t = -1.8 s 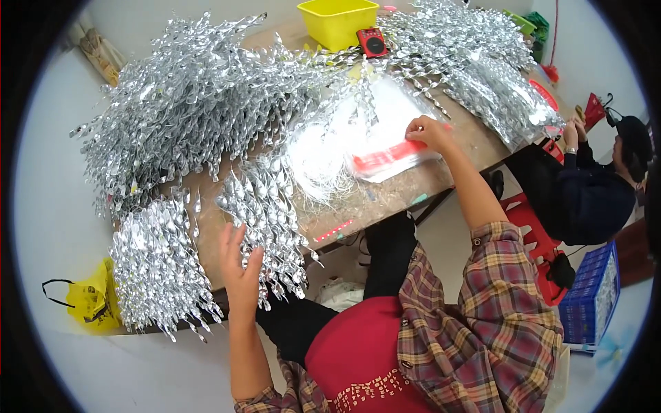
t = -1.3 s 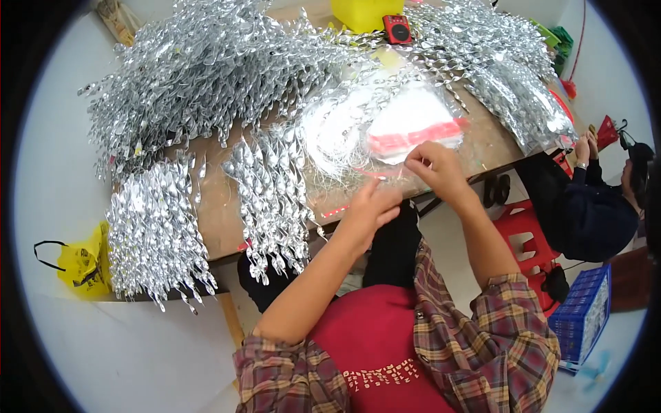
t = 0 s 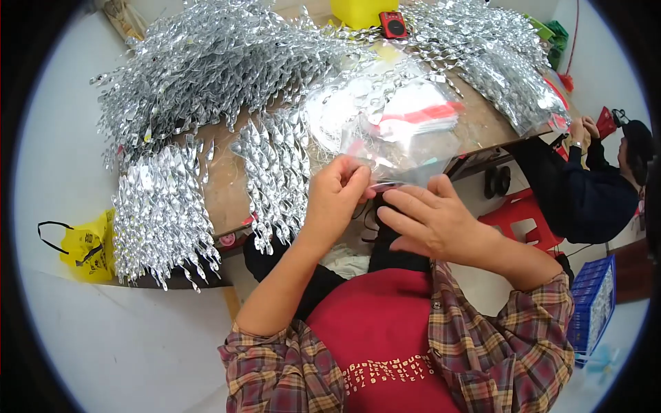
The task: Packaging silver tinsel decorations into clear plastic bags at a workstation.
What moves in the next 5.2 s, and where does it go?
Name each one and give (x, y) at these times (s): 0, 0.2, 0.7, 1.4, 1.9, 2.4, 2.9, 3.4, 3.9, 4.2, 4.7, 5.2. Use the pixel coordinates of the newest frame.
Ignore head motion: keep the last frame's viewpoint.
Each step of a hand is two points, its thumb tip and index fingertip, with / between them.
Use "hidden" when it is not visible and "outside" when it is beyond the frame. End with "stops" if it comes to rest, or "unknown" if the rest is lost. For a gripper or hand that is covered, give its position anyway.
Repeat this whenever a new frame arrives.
clear plastic bag: (398, 139) (389, 208) (256, 302) (279, 294) (351, 297) (367, 324) (317, 307) (270, 314) (275, 282) (278, 250) (267, 171) (281, 180)
red peel-off adhesive strip: (377, 188) (361, 228) (285, 260) (306, 110) (284, 120) (323, 239) hidden hidden hidden hidden hidden hidden
left hand: (369, 167)/(371, 173) (361, 182)/(360, 184) (300, 196)/(314, 196) (301, 211)/(293, 199) (239, 152)/(234, 168) (306, 271)/(298, 271) (276, 274)/(271, 272) (249, 247)/(244, 246) (243, 214)/(239, 216) (252, 191)/(245, 192) (246, 137)/(243, 139) (246, 147)/(245, 151)
right hand: (398, 250)/(382, 223) (409, 222)/(389, 212) (358, 208)/(324, 212) (389, 171)/(395, 160) (371, 66)/(372, 71) (365, 232)/(364, 231) (336, 227)/(334, 223) (315, 214)/(314, 220) (312, 176)/(310, 182) (314, 154)/(312, 160) (300, 117)/(299, 120) (306, 126)/(321, 130)

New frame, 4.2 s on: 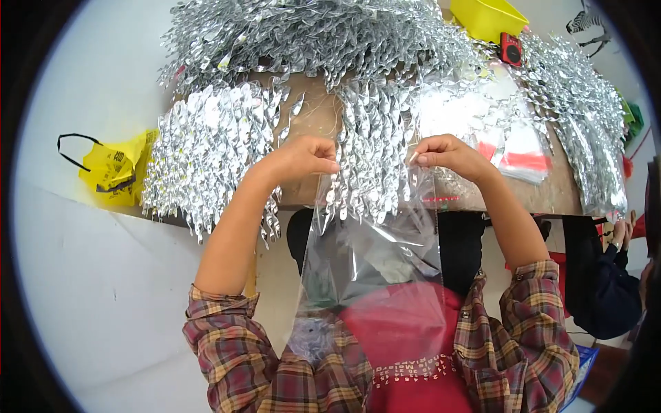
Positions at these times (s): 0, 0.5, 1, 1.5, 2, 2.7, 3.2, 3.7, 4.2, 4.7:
clear plastic bag: (372, 263) (368, 182) (373, 186) (382, 232) (386, 96) (381, 69) (367, 134) (361, 149) (358, 144) (353, 160)
bunch of silver spiral tinsel: (372, 150) (372, 150) (372, 150) (380, 177) (385, 105) (381, 73) (349, 112) (351, 134) (350, 134) (342, 146)
red peel-off adhesive strip: hidden hidden hidden hidden outside outside (428, 190) (421, 203) (428, 199) (510, 229)
left hand: (336, 170)/(328, 168) (341, 105)/(336, 106) (334, 114)/(331, 118) (337, 158)/(336, 161) (206, 35)/(216, 37) outside (440, 143)/(441, 141) (366, 227)/(370, 229) (368, 226)/(377, 230) (346, 237)/(354, 238)
right hand: (420, 160)/(414, 164) (407, 109)/(404, 111) (408, 119)/(420, 130) (429, 166)/(434, 168) (516, 39)/(506, 50) (492, 44)/(488, 51) (358, 207)/(346, 212) (407, 241)/(408, 236) (379, 240)/(382, 234) (527, 249)/(526, 253)

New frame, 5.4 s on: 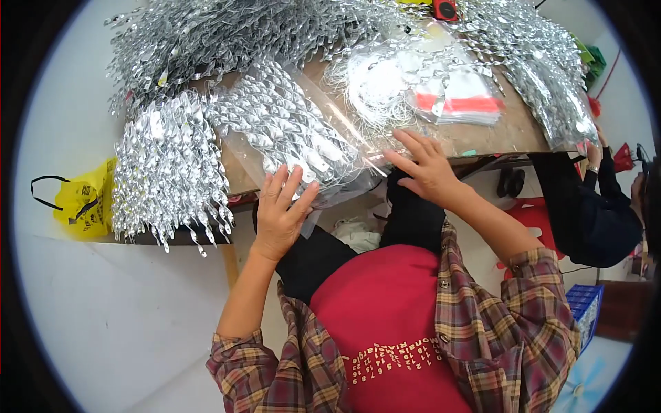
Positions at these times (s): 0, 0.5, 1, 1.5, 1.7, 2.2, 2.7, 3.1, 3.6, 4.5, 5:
clear plastic bag: (297, 134) (282, 144) (280, 146) (278, 142) (276, 142) (280, 136) (282, 136) (291, 135) (422, 53) (324, 136) (310, 123)
bunch of silver spiral tinsel: (287, 126) (274, 137) (278, 146) (276, 143) (274, 141) (277, 134) (279, 136) (289, 133) (423, 50) (324, 136) (306, 123)
left hand: (304, 205)/(315, 184) (290, 224)/(298, 208) (270, 209)/(275, 202) (276, 200)/(279, 200) (275, 201)/(284, 199) (279, 186)/(289, 178) (275, 187)/(285, 179) (288, 207)/(294, 194) (304, 184)/(304, 166) (304, 195)/(291, 170) (266, 171)/(263, 156)
right hand: (407, 179)/(390, 152) (372, 179)/(350, 177) (352, 157)/(345, 157) (344, 140)/(336, 120) (311, 193)/(292, 170) (319, 193)/(311, 151) (336, 194)/(338, 149) (363, 169)/(363, 135) (459, 87)/(450, 73) (383, 154)/(374, 143) (477, 113)/(472, 114)

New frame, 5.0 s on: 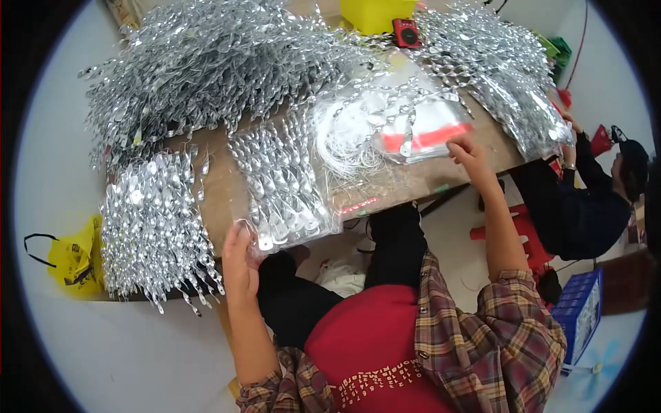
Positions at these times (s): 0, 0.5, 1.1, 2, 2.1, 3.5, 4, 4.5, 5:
clear plastic bag: (284, 181) (279, 197) (387, 167) (379, 162) (374, 164) (232, 212) (218, 220) (229, 221) (232, 200)
bunch of silver spiral tinsel: (281, 181) (281, 195) (389, 165) (381, 161) (376, 162) (232, 212) (218, 220) (229, 221) (233, 199)
neat pile of silver spiral tinsel: (155, 227) (155, 227) (155, 227) (187, 229) (185, 233) (179, 233) (178, 233) (186, 225) (183, 222)
left hand: (248, 233)/(243, 217) (268, 254)/(258, 227) (140, 256)/(134, 249) (122, 220)/(114, 227) (121, 221)/(113, 229) (129, 226)/(127, 226) (133, 223)/(130, 218) (147, 215)/(145, 207) (134, 214)/(133, 208)
right hand: (448, 147)/(444, 147) (395, 177)/(385, 162) (426, 176)/(410, 161) (419, 182)/(408, 173) (416, 184)/(404, 175) (256, 223)/(253, 220) (235, 233)/(237, 224) (237, 246)/(245, 222) (255, 228)/(254, 206)

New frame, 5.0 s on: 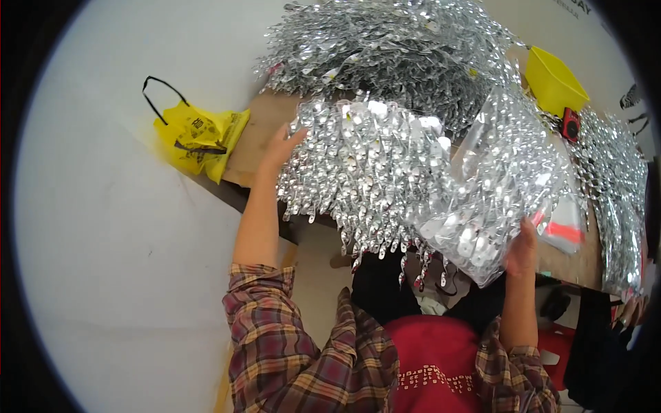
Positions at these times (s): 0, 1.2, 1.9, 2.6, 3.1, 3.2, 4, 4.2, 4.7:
clear plastic bag: (496, 191) (468, 178) (484, 194) (495, 202) (397, 185) (389, 187) (198, 138) (227, 134) (252, 129)
bunch of silver spiral tinsel: (498, 191) (470, 178) (486, 193) (497, 201) (397, 185) (389, 187) (198, 138) (227, 134) (252, 129)
neat pile of silver spiral tinsel: (367, 173) (316, 157) stops
yellow tote bag with black handles: (198, 139) (192, 130) (241, 329) (268, 297) (279, 290) stops
left hand: (303, 131)/(286, 124) (135, 104)/(141, 100) (163, 274)/(171, 267) (225, 312)/(225, 308) (345, 315)/(325, 263) (361, 306)/(346, 259) (176, 150)/(174, 154) (190, 157)/(165, 165) (273, 125)/(244, 98)
right hand: (522, 221)/(507, 204) (509, 206)/(494, 194) (541, 239)/(529, 224) (531, 248)/(520, 225) (437, 213)/(420, 198) (425, 220)/(407, 200) (531, 258)/(519, 244) (527, 257)/(518, 244) (532, 237)/(531, 232)

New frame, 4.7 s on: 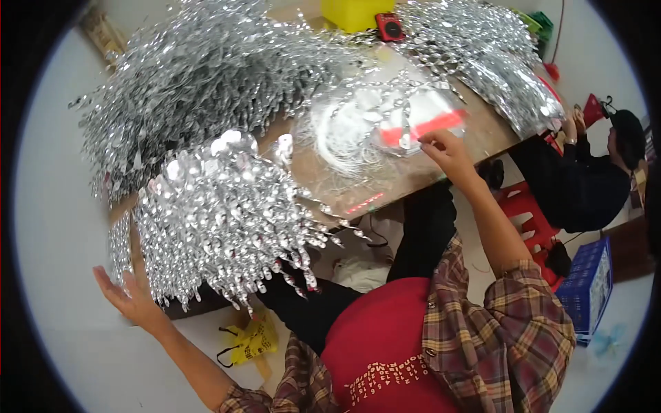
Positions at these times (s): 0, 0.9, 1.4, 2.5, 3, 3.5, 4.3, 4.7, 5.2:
neat pile of silver spiral tinsel: (225, 222) (225, 214) (216, 222) (195, 234) stops
few silver spiral tinsel strands: hidden hidden hidden (271, 189) (272, 187) (279, 192) (307, 182) (295, 183) (315, 172)
silver spiral tinsel strand: hidden hidden hidden (232, 249) (239, 227) (251, 226) (271, 209) (265, 196) (269, 198)
left hand: (123, 272)/(100, 269) (321, 216)/(317, 188) (251, 265)/(229, 252) (284, 307)/(262, 308) (271, 273)/(266, 268) (279, 277)/(267, 268) (326, 230)/(303, 208) (295, 211)/(286, 204) (284, 213)/(282, 203)
right hand: (423, 147)/(420, 141) (394, 153)/(388, 140) (288, 240)/(283, 191) (270, 184)/(267, 177) (272, 184)/(270, 151) (279, 212)/(262, 211) (309, 184)/(303, 170) (296, 197)/(287, 161) (316, 176)/(304, 153)

